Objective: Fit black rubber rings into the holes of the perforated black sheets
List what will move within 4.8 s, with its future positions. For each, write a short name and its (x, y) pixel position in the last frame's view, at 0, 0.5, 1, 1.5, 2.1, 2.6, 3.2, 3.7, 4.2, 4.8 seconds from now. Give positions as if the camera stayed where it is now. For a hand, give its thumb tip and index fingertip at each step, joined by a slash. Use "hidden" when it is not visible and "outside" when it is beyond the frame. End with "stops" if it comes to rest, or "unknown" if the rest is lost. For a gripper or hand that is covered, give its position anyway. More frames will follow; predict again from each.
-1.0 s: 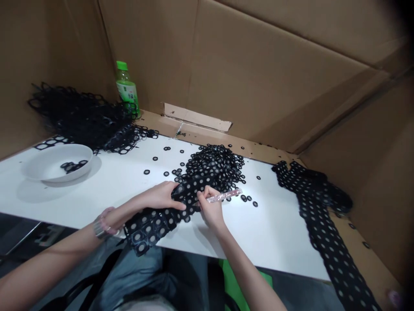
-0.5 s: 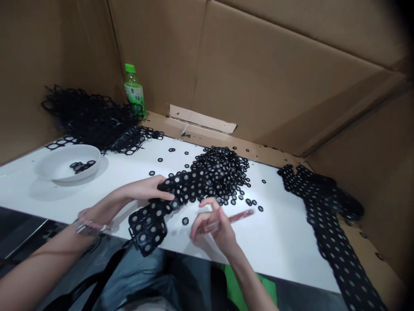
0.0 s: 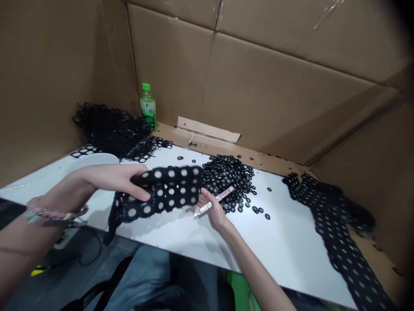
perforated black rubber sheet: (158, 192) (153, 207) (184, 231) (173, 230) (170, 232) (172, 235) (172, 236) (171, 235) (170, 231) (169, 236)
pink pen-style craft knife: (214, 201) (231, 193) (294, 267) (228, 226) (225, 223) (225, 224) (217, 228) (209, 234) (223, 226) (219, 213)
left hand: (151, 200)/(150, 190) (164, 204)/(163, 197) (186, 235)/(187, 230) (190, 229)/(186, 221) (188, 228)/(182, 220) (184, 238)/(178, 226) (183, 236)/(179, 228) (182, 236)/(181, 234) (194, 212)/(189, 212) (189, 216)/(181, 219)
right hand: (207, 191)/(197, 194) (227, 181)/(219, 179) (293, 230)/(272, 224) (215, 209)/(211, 224) (202, 210)/(209, 224) (203, 216)/(211, 228) (196, 224)/(204, 235) (191, 224)/(199, 236) (201, 222)/(211, 234) (200, 208)/(205, 216)

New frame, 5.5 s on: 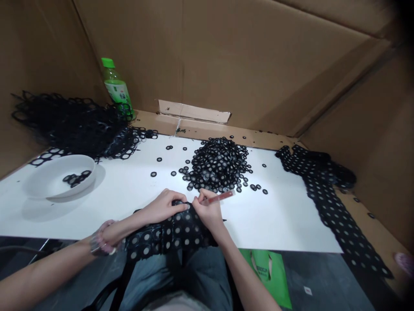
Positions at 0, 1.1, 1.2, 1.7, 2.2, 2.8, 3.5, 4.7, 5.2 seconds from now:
perforated black rubber sheet: (169, 232) (169, 237) (169, 238) (169, 238) (169, 238) (167, 236) (170, 236) (173, 218) (173, 216)
pink pen-style craft knife: (215, 199) (223, 209) (222, 210) (221, 210) (218, 209) (223, 211) (219, 211) (224, 215) (220, 216)
left hand: (190, 207)/(184, 211) (187, 216)/(177, 219) (188, 215)/(178, 219) (188, 215)/(180, 217) (187, 213)/(183, 214) (190, 220)/(188, 212) (188, 219)/(191, 212) (179, 236)/(185, 234) (184, 228)/(182, 235)
right hand: (196, 199)/(204, 206) (199, 208)/(207, 216) (200, 207)/(208, 215) (199, 208)/(207, 216) (199, 208)/(206, 215) (201, 204)/(210, 214) (200, 211)/(208, 218) (203, 211)/(212, 222) (200, 216)/(209, 224)

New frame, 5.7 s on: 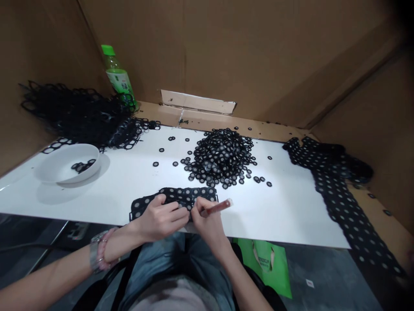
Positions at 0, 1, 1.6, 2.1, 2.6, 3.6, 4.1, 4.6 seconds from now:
perforated black rubber sheet: (172, 203) (180, 223) (181, 222) (179, 221) (180, 219) (182, 220) stops
pink pen-style craft knife: (213, 209) (257, 203) (240, 197) (232, 199) (246, 197) (239, 197) (267, 211) (244, 200)
left hand: (186, 214)/(179, 221) (208, 201)/(204, 204) (208, 198)/(205, 202) (210, 197)/(207, 202) (214, 201)/(210, 196) (212, 204)/(212, 195) (217, 205)/(205, 202) (212, 207)/(210, 199)
right hand: (196, 208)/(204, 216) (232, 185)/(239, 202) (221, 192)/(227, 201) (217, 194)/(223, 202) (229, 183)/(234, 198) (222, 192)/(229, 202) (245, 187)/(243, 200) (223, 197)/(232, 206)

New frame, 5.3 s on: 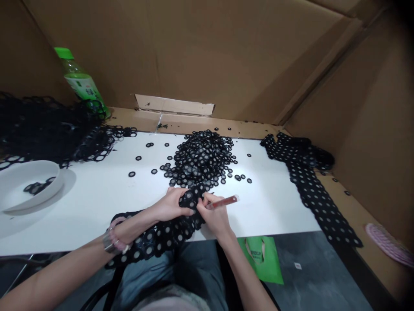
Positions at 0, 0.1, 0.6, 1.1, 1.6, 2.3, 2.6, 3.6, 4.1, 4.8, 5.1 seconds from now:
perforated black rubber sheet: (164, 232) (163, 231) (164, 228) (159, 215) (160, 215) (161, 212) (161, 212) (164, 214) (166, 228) stops
pink pen-style craft knife: (218, 204) (216, 206) (226, 200) (226, 193) (224, 193) (224, 192) (223, 192) (237, 199) (238, 202) (233, 202) (232, 202)
left hand: (192, 211)/(190, 206) (193, 211)/(192, 205) (188, 204)/(187, 184) (187, 215)/(191, 215) (193, 210)/(194, 213) (196, 204)/(194, 210) (198, 205)/(195, 210) (196, 213)/(195, 220) (201, 210)/(197, 205) (200, 200)/(203, 197) (201, 201)/(205, 196)
right hand: (200, 201)/(208, 210) (199, 201)/(207, 211) (206, 191)/(214, 204) (204, 190)/(212, 198) (208, 195)/(215, 199) (208, 196)/(214, 200) (207, 196)/(215, 200) (217, 191)/(226, 202) (218, 188)/(223, 201) (215, 196)/(221, 204) (213, 196)/(220, 205)

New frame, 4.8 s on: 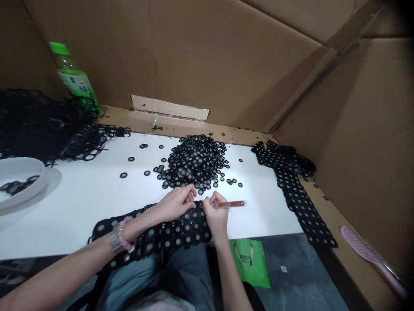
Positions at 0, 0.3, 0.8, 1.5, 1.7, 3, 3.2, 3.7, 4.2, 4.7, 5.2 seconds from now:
perforated black rubber sheet: (157, 232) (157, 233) (157, 233) (155, 235) (155, 235) (149, 222) (148, 222) (150, 221) (154, 220) stops
pink pen-style craft knife: (224, 205) (223, 205) (226, 204) (224, 211) (224, 212) (229, 216) (228, 216) (230, 215) (228, 214) (227, 214) (219, 217)
left hand: (193, 202)/(195, 199) (194, 203)/(198, 199) (197, 208)/(196, 197) (192, 211)/(196, 201) (192, 211)/(196, 200) (187, 233)/(193, 228) (189, 232)/(193, 229) (188, 226)/(191, 226) (191, 219)/(193, 225) (194, 219)/(192, 226) (197, 218)/(193, 226)
right hand: (207, 199)/(213, 207) (206, 198)/(212, 207) (207, 197)/(213, 207) (204, 204)/(211, 213) (204, 206)/(210, 214) (209, 204)/(214, 217) (210, 205)/(216, 219) (210, 206)/(217, 218) (210, 208)/(217, 220) (209, 209)/(217, 219) (205, 212)/(211, 222)

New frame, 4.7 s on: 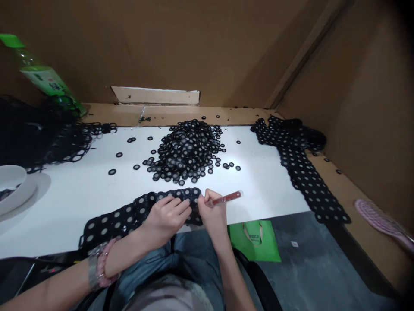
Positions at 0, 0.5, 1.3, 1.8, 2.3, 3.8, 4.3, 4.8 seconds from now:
perforated black rubber sheet: (141, 215) (140, 215) (139, 216) (140, 215) (140, 214) (267, 259) (230, 247) (230, 286)
pink pen-style craft knife: (221, 200) (213, 204) (227, 206) (224, 205) (220, 207) hidden (313, 222) (290, 251)
left hand: (184, 209)/(184, 216) (186, 208)/(185, 216) (188, 209)/(188, 218) (190, 210)/(188, 218) (190, 211)/(187, 219) (227, 200)/(221, 201) (227, 204)/(222, 205) (227, 254)/(222, 260)

